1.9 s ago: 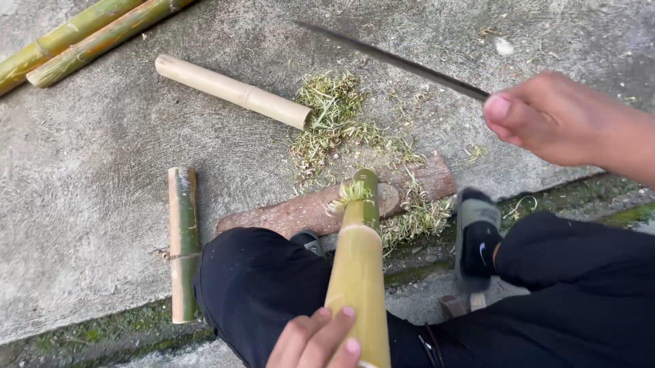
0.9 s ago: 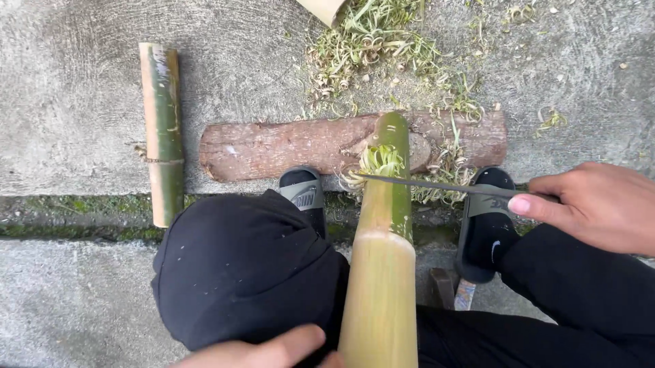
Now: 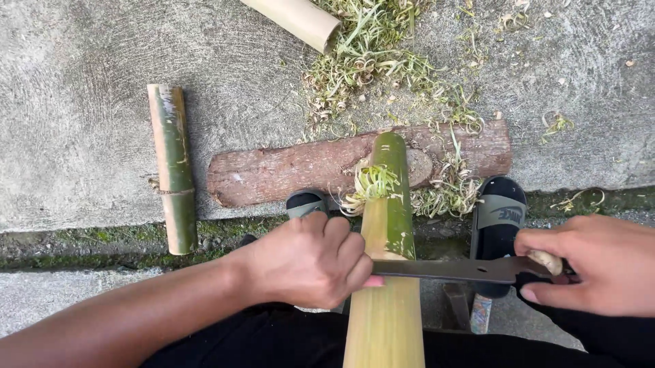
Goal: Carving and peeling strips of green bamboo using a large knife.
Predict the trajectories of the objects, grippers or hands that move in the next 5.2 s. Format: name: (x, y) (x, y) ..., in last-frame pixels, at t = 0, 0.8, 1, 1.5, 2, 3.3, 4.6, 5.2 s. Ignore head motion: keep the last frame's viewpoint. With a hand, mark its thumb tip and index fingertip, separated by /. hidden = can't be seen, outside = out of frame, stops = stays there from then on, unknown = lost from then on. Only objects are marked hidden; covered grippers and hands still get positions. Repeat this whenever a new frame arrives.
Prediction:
left hand: (375, 279)/(332, 265) (394, 218)/(373, 152) (388, 219)/(370, 163) (386, 221)/(370, 168) (384, 221)/(370, 165) (389, 220)/(377, 156) (392, 230)/(380, 162) (392, 230)/(379, 161)
right hand: (533, 297)/(536, 275) (508, 298)/(531, 276) (543, 299)/(530, 277) (523, 298)/(541, 286) (525, 295)/(542, 288) (521, 293)/(532, 281) (520, 296)/(525, 280) (519, 296)/(531, 285)

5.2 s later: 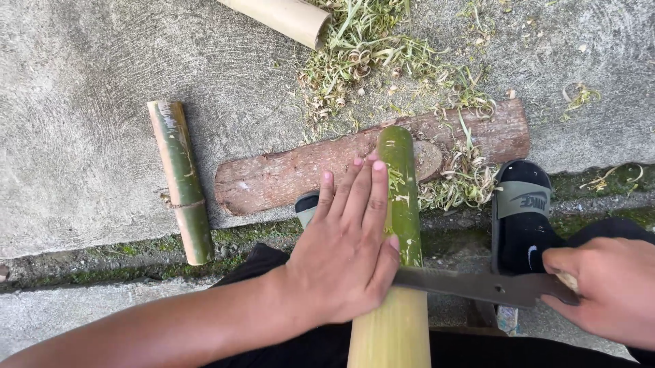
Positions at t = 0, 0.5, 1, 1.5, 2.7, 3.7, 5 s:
large knife: (466, 285) (465, 281) (463, 277) (456, 262) (447, 213) (454, 278) (439, 223)
left hand: (390, 240)/(371, 166) (396, 239)/(379, 166) (400, 238)/(387, 164) (397, 223)/(388, 153) (400, 178)/(386, 132) (384, 232)/(359, 174) (386, 188)/(367, 139)
right hand: (549, 299)/(563, 286) (549, 299)/(564, 288) (544, 293)/(555, 280) (534, 281)/(548, 271) (516, 234)/(533, 227) (547, 295)/(569, 288) (517, 238)/(538, 231)

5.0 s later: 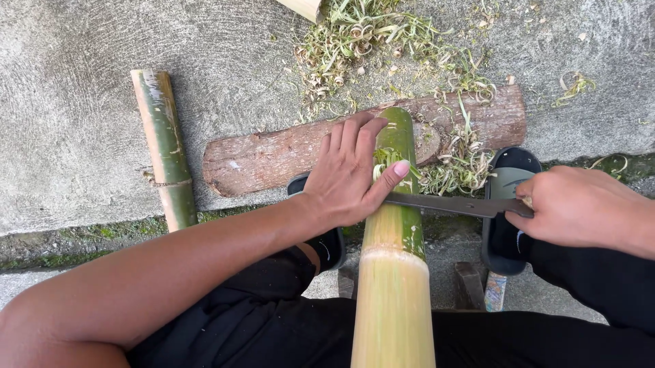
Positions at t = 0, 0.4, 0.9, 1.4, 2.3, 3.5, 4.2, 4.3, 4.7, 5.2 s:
large knife: (445, 204) (444, 192) (447, 200) (457, 169) (468, 205) (465, 176) (450, 248) (449, 249) (450, 236) (442, 244)
long half-peeled bamboo pole: (394, 254) (394, 254) (403, 246) (410, 254) (387, 246) (380, 252) (376, 243) stops
left hand: (401, 165)/(380, 119) (411, 167)/(386, 110) (411, 343)/(473, 306) (403, 357)/(450, 344) (378, 309)/(437, 285) outside (381, 207)/(369, 170) (379, 205)/(368, 166) (385, 211)/(367, 164) (378, 213)/(359, 158)
right hand: (515, 221)/(534, 214) (512, 211)/(528, 208) (533, 216)/(536, 203) (534, 200)/(541, 193) (547, 221)/(552, 206) (548, 204)/(558, 198) (541, 251)/(557, 239) (541, 254)/(559, 240) (540, 247)/(550, 233) (532, 254)/(553, 246)

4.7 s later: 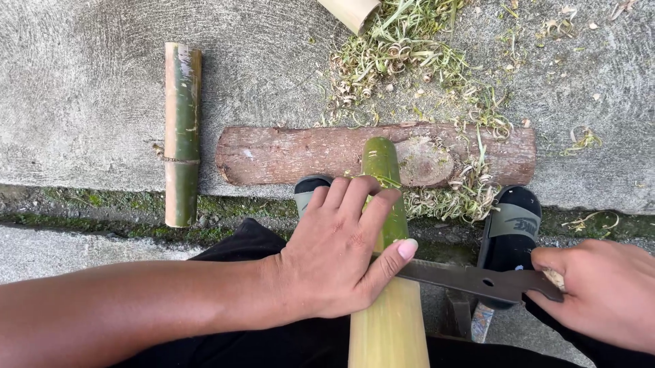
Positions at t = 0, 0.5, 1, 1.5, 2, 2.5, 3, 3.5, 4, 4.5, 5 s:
large knife: (456, 277) (449, 285) (448, 286) (440, 273) (450, 282) (448, 283) (448, 282) (449, 289) (448, 286) (445, 283) (442, 280)
left hand: (410, 251)/(393, 195) (401, 251)/(386, 188) (394, 246)/(386, 187) (390, 242)/(382, 185) (397, 243)/(383, 176) (395, 243)/(388, 183) (396, 248)/(385, 191) (399, 250)/(391, 195) (396, 250)/(393, 196) (393, 248)/(392, 196) (390, 250)/(387, 197)
right hand: (535, 298)/(546, 286) (528, 305)/(549, 300) (527, 302)/(543, 296) (519, 296)/(543, 292) (526, 302)/(542, 294) (526, 302)/(540, 293) (524, 301)/(544, 298) (525, 309)/(536, 302) (524, 301)/(536, 292) (515, 296)/(537, 294) (517, 298)/(540, 294)

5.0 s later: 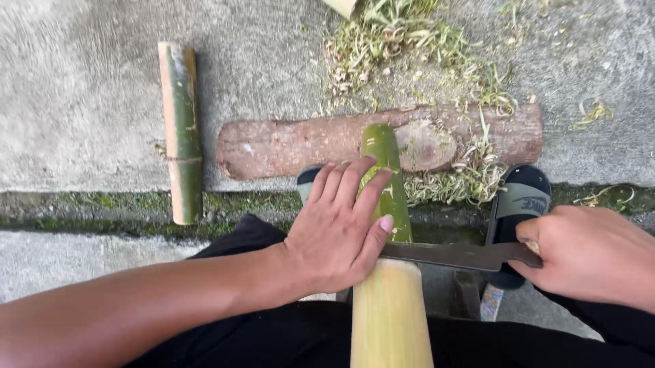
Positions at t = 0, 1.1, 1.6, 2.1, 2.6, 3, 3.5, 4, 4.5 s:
large knife: (442, 255) (435, 232) (432, 216) (428, 202) (434, 251) (434, 237) (430, 231) (425, 225) (420, 204)
left hand: (385, 223)/(381, 170) (385, 201)/(382, 154) (386, 189)/(372, 141) (382, 178)/(363, 134) (377, 215)/(361, 169) (382, 203)/(362, 156) (385, 202)/(365, 155) (385, 200)/(364, 151) (379, 179)/(361, 133)
right hand: (520, 271)/(545, 266) (505, 247)/(529, 242) (495, 227)/(521, 224) (493, 213)/(508, 206) (515, 262)/(545, 258) (508, 250)/(528, 240) (502, 243)/(527, 239) (498, 234)/(522, 228) (488, 211)/(511, 206)

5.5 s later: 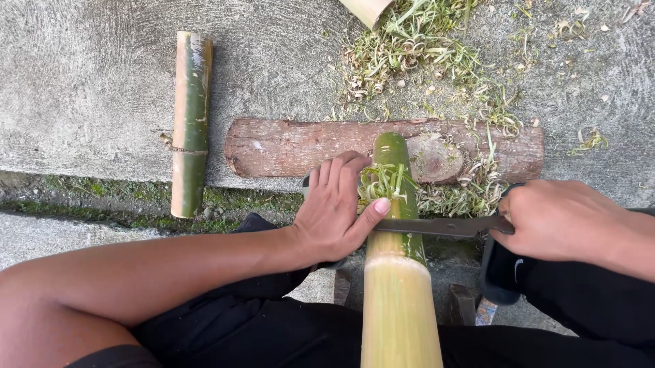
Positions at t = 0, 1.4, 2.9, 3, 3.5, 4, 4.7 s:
large knife: (427, 227) (454, 266) (456, 264) (454, 265) (451, 263) (449, 261) (442, 253)
left hand: (384, 203)/(365, 159) (436, 262)/(408, 170) (400, 224)/(418, 167) (409, 224)/(421, 171) (429, 214)/(417, 169) (419, 216)/(421, 166) (405, 207)/(409, 160)
right hand: (499, 238)/(529, 235) (518, 289)/(531, 275) (516, 285)/(532, 275) (513, 287)/(530, 277) (506, 285)/(526, 279) (505, 283)/(526, 277) (500, 278)/(518, 273)

